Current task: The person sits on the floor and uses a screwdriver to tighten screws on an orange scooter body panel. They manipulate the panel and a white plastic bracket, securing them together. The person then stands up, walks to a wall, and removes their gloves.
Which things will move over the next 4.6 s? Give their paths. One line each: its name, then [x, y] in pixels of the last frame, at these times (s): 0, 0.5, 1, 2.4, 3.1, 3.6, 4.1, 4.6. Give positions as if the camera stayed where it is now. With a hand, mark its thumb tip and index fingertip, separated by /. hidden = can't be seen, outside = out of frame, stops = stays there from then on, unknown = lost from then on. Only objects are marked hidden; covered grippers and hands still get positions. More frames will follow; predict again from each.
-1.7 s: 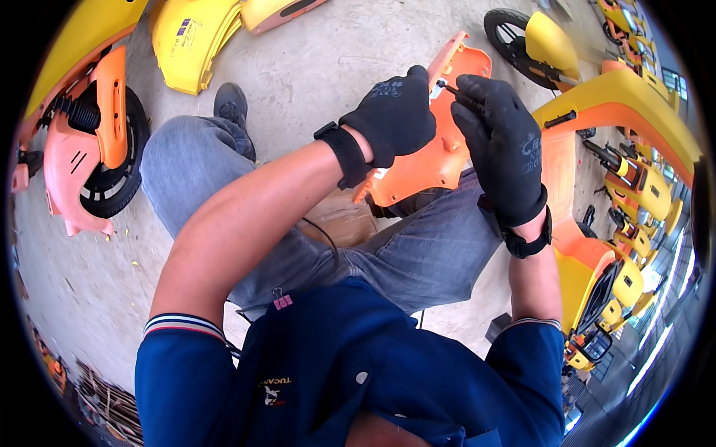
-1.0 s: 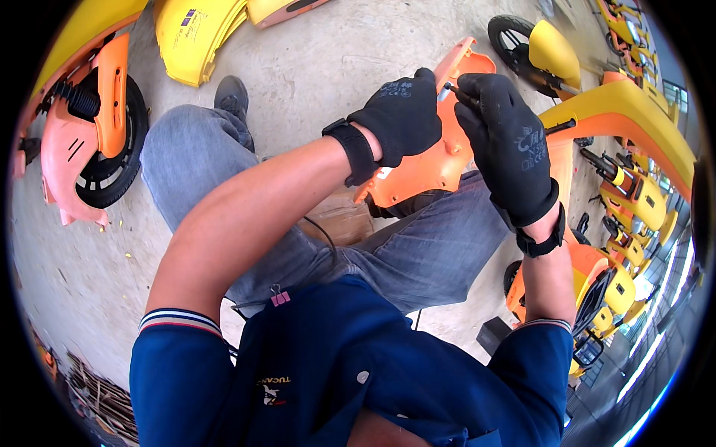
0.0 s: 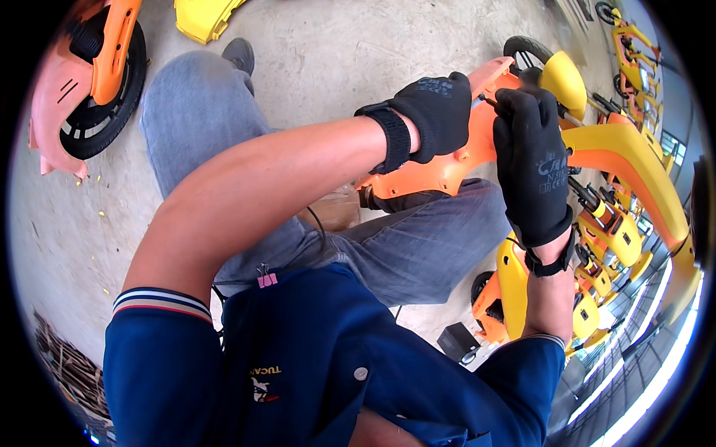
left hand: [453, 132]/[457, 88] [455, 127]/[449, 105] [459, 123]/[451, 104] [462, 126]/[454, 110] [464, 127]/[456, 110] stops
right hand: [501, 116]/[504, 102] [501, 118]/[505, 102] [506, 121]/[514, 108] [503, 121]/[507, 105] [509, 119]/[508, 107] [501, 119]/[505, 104] [504, 117]/[513, 105] [509, 121]/[517, 111]

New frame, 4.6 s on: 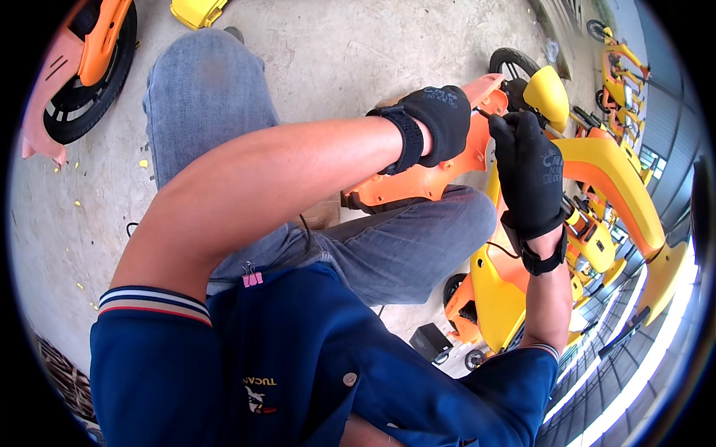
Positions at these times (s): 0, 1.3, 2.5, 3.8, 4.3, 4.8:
orange scooter body panel: [456, 162] [450, 160] [447, 160] [470, 91] [481, 102] [480, 107]
black screwdriver: [490, 117] [488, 114] [486, 116] [569, 145] [528, 172] [530, 165]
left hand: [456, 136]/[449, 120] [448, 128]/[443, 117] [446, 128]/[442, 115] [451, 70]/[448, 63] [448, 53]/[445, 63] [471, 73]/[461, 69]
right hand: [498, 130]/[506, 122] [499, 128]/[506, 112] [492, 131]/[505, 120] [577, 174]/[569, 147] [523, 158]/[512, 144] [519, 147]/[501, 137]

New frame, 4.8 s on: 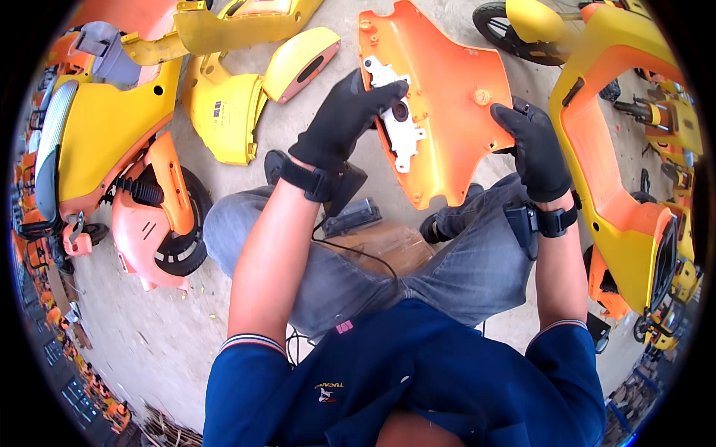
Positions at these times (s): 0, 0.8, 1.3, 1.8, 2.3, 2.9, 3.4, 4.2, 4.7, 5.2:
orange scooter body panel: [439, 103] [435, 98] [392, 84] [384, 97] [383, 106] [384, 109] [385, 109] [386, 109] [395, 104] [424, 97]
white plastic bracket: [395, 113] [385, 95] [348, 89] [346, 95] [345, 102] [344, 104] [344, 104] [346, 105] [357, 101] [383, 93]
black screwdriver: [526, 111] [523, 109] [522, 97] hidden hidden hidden hidden hidden hidden [524, 77]
left hand: [401, 89]/[402, 88] [400, 122]/[398, 119] [367, 105]/[367, 106] [363, 112]/[362, 110] [363, 117]/[359, 118] [363, 120]/[357, 115] [363, 120]/[358, 117] [364, 121]/[360, 118] [377, 115]/[370, 115] [402, 118]/[394, 119]
right hand: [500, 104]/[486, 107] [499, 109]/[487, 114] [529, 90]/[515, 98] [456, 129]/[457, 129] [445, 130]/[444, 123] [440, 130]/[440, 130] [441, 131]/[443, 130] [441, 129]/[445, 131] [455, 125]/[453, 127] [527, 75]/[521, 75]

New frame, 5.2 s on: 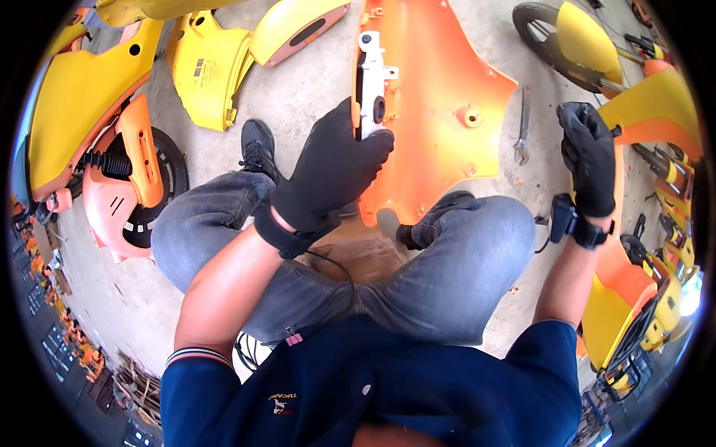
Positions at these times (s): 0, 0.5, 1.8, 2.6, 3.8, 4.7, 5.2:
orange scooter body panel: [427, 112] [449, 149] [466, 160] [459, 168] [446, 184] [446, 188] [446, 191]
white plastic bracket: [374, 95] [419, 102] [452, 97] [441, 108] [426, 128] [429, 119] [429, 115]
black screwdriver: [563, 115] [481, 118] [485, 113] [483, 107] [455, 135] [444, 129] [437, 129]
left hand: [390, 137]/[381, 130] [411, 159]/[409, 115] [414, 171]/[413, 113] [414, 173]/[415, 125] [414, 167]/[408, 147] [415, 169]/[406, 156] [419, 169]/[408, 158]
right hand: [569, 116]/[560, 111] [453, 127]/[473, 146] [464, 114]/[468, 115] [457, 120]/[459, 114] [465, 148]/[458, 124] [460, 136]/[438, 125] [450, 137]/[437, 120]

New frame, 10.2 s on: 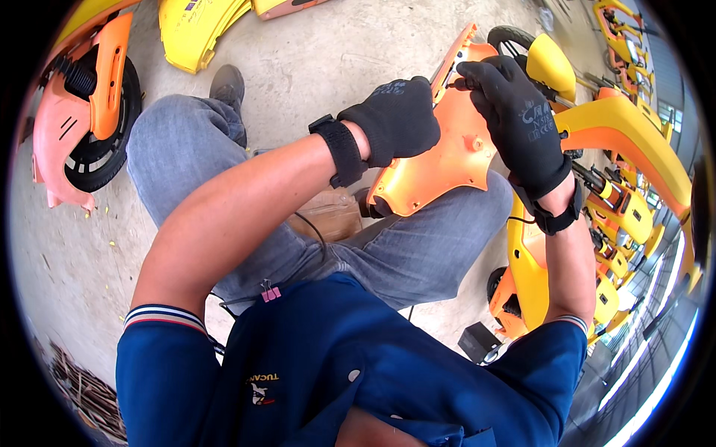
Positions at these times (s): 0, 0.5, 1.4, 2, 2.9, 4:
orange scooter body panel: [447, 141] [448, 141] [447, 140] [447, 140] [447, 139] [467, 29]
white plastic bracket: [447, 78] [447, 79] [446, 78] [446, 79] [445, 81] [408, 20]
black screwdriver: [463, 84] [468, 84] [467, 85] [466, 85] [470, 86] [565, 104]
left hand: [425, 120]/[414, 109] [425, 120]/[415, 109] [425, 121]/[416, 109] [424, 120]/[416, 106] [424, 121]/[415, 105] [426, 37]/[431, 29]
right hand: [478, 92]/[475, 75] [478, 94]/[478, 76] [481, 94]/[478, 80] [482, 96]/[476, 77] [478, 94]/[479, 75] [581, 128]/[561, 96]

